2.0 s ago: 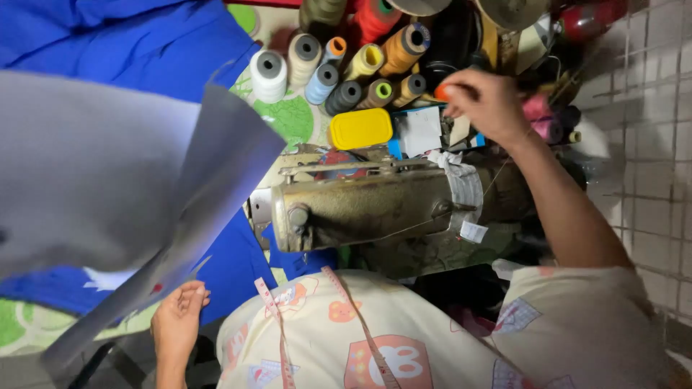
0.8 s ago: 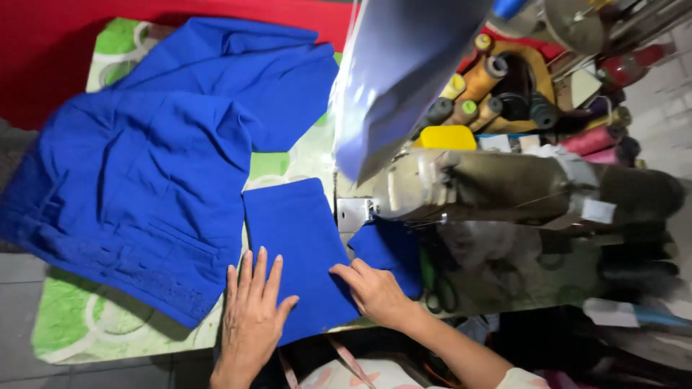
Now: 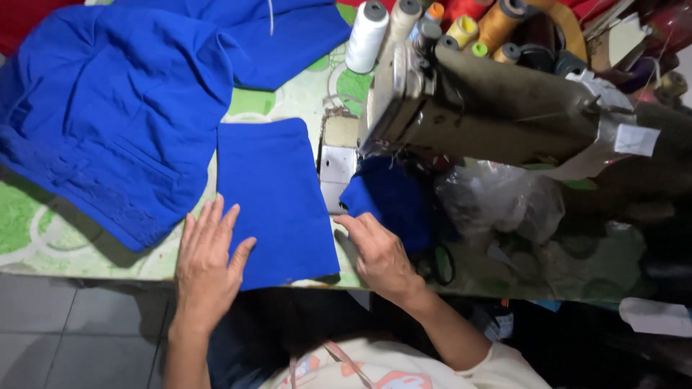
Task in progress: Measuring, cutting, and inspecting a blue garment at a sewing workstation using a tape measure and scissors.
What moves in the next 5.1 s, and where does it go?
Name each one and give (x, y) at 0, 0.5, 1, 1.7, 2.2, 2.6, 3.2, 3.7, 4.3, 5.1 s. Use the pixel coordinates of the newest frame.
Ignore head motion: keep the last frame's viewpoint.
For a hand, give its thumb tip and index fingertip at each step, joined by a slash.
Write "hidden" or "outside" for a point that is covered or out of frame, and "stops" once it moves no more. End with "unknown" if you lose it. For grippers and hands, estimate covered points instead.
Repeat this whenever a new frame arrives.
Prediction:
folded blue fabric piece: (277, 203) (281, 202) (309, 226) (313, 225) (312, 228) (312, 228) (312, 228) (312, 228) (312, 228) (311, 214)
pink tape measure: (348, 365) (348, 365) (348, 365) (348, 365) (387, 350) (392, 347) (422, 336) (407, 279) (428, 299) (377, 242)
left hand: (252, 239)/(237, 206) (260, 242)/(239, 205) (292, 243)/(277, 219) (291, 220)/(260, 182) (296, 228)/(263, 187) (285, 220)/(256, 185) (236, 216)/(239, 207) (315, 329)/(324, 334) (239, 327)/(253, 328) (209, 200)/(208, 191)
right hand: (351, 232)/(334, 220) (335, 243)/(334, 225) (382, 233)/(370, 213) (373, 282)/(371, 281) (363, 351)/(364, 344) (329, 353)/(319, 336) (360, 342)/(355, 343) (415, 288)/(387, 276) (445, 276)/(428, 256) (275, 178)/(281, 175)

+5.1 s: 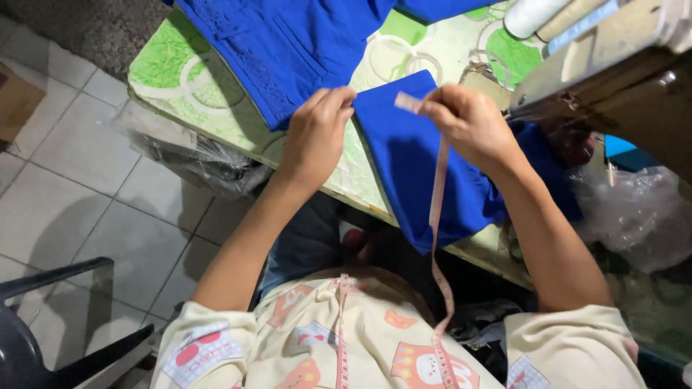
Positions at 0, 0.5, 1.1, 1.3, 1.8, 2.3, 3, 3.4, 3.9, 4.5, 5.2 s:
folded blue fabric piece: (424, 162) (432, 180) (441, 180) (442, 181) (437, 182) (430, 174) (422, 174) stops
orange tailor's chalk: hidden hidden hidden hidden hidden hidden hidden hidden hidden (383, 88) (407, 81)
pink tape measure: (436, 221) (436, 200) (438, 199) (438, 198) (436, 197) (419, 196) (418, 195) (418, 196) (418, 187) (407, 180) (412, 171)
left hand: (353, 108)/(356, 99) (369, 103)/(363, 94) (385, 100)/(386, 96) (392, 97)/(389, 96) (378, 101)/(371, 106) (356, 104)/(351, 112) (347, 108)/(342, 103) (347, 109)/(343, 101) (384, 155)/(355, 112) (377, 144)/(355, 122) (379, 139)/(357, 116)
right hand: (423, 109)/(423, 110) (420, 89)/(421, 96) (416, 96)/(419, 104) (416, 97)/(419, 105) (416, 97)/(417, 104) (391, 99)/(384, 95) (386, 95)/(384, 97) (390, 96)/(390, 99) (388, 83)/(392, 89) (360, 101)/(360, 100) (382, 99)/(385, 97)

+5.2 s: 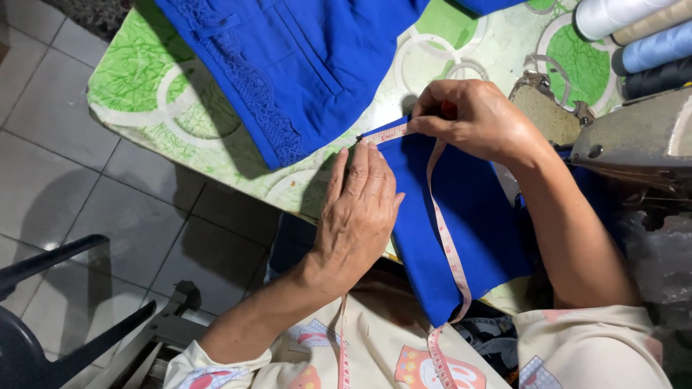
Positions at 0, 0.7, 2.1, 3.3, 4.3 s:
orange tailor's chalk: (447, 108) (448, 106) hidden hidden (481, 255)
pink tape measure: (447, 238) (448, 239) (453, 248) (451, 273) outside
left hand: (406, 189)/(381, 157) (411, 173)/(391, 142) (400, 177)/(384, 151) (411, 203)/(397, 147) (432, 215)/(420, 135)
right hand: (413, 129)/(416, 123) (420, 120)/(418, 110) (394, 127)/(393, 115) (468, 146)/(466, 134) (486, 282)/(489, 280)

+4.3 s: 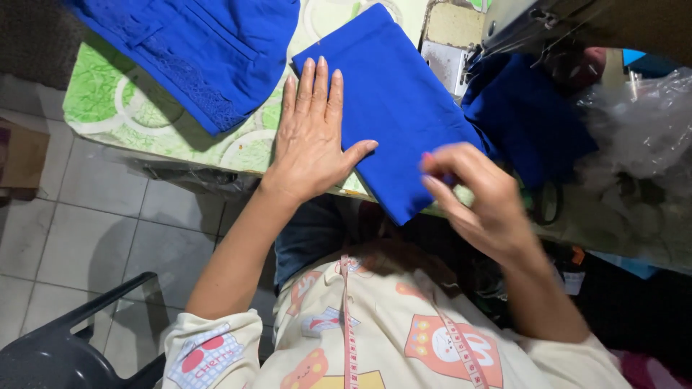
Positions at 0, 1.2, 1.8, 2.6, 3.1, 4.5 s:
orange tailor's chalk: (428, 162) (613, 199) (585, 187) stops
black-handled scissors: hidden (533, 192) (529, 193) (604, 271) (510, 260) (452, 276)
left hand: (376, 140)/(339, 69) (379, 158)/(345, 78) (381, 158)/(343, 80) (384, 160)/(339, 91) (395, 164)/(357, 97) (399, 177)/(352, 106)
right hand: (426, 178)/(428, 174) (630, 199)/(627, 194) (528, 205)/(548, 196) (616, 300)/(615, 315) (508, 288)/(511, 279) (478, 316)/(463, 321)

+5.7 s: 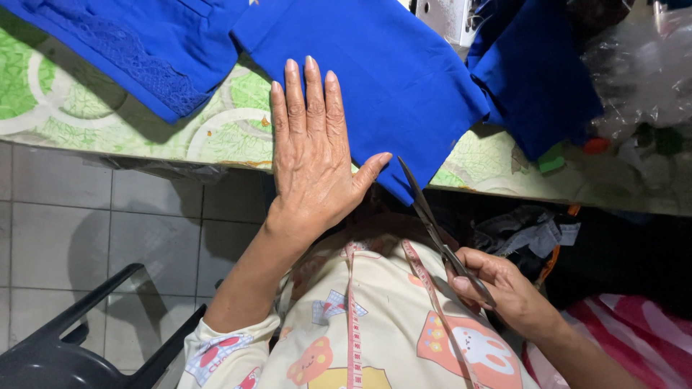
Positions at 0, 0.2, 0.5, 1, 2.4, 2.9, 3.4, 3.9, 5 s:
black-handled scissors: (438, 236) (436, 230) (433, 228) (436, 236) (430, 224) (426, 216) (426, 210) (425, 209) (403, 174)
left hand: (396, 151)/(332, 73) (394, 152)/(331, 73) (394, 152)/(333, 72) (395, 152)/(334, 72) (368, 138)/(301, 58) (366, 136)/(300, 56) (375, 146)/(301, 58) stops
right hand: (453, 281)/(457, 288) (457, 277)/(449, 282) (451, 279)/(457, 286) (462, 283)/(451, 288) (451, 271)/(462, 284) (442, 266)/(444, 273) (446, 253)/(455, 266) (439, 257)/(455, 265) (418, 215)/(441, 221)

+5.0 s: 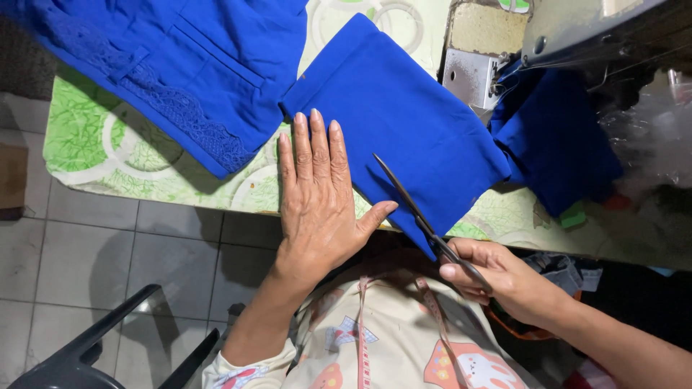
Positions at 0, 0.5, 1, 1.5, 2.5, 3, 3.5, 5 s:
folded blue fabric piece: (400, 132) (400, 132) (400, 132) (400, 132) (400, 132) (400, 141) (417, 176) (413, 208)
black-handled scissors: (426, 227) (420, 216) (420, 216) (417, 208) (409, 199) (402, 186) (428, 221) (416, 236)
left hand: (399, 201)/(335, 122) (401, 200)/(333, 122) (403, 204)/(338, 124) (405, 212)/(341, 136) (404, 214)/(339, 138) (403, 215)/(338, 139) (325, 173)/(304, 143) (338, 200)/(335, 156)
right hand: (441, 269)/(463, 276) (434, 250)/(457, 264) (433, 259)/(457, 267) (435, 244)/(463, 248) (415, 232)/(455, 231) (411, 220)/(448, 219) (446, 258)/(473, 262) (439, 279)/(450, 276)

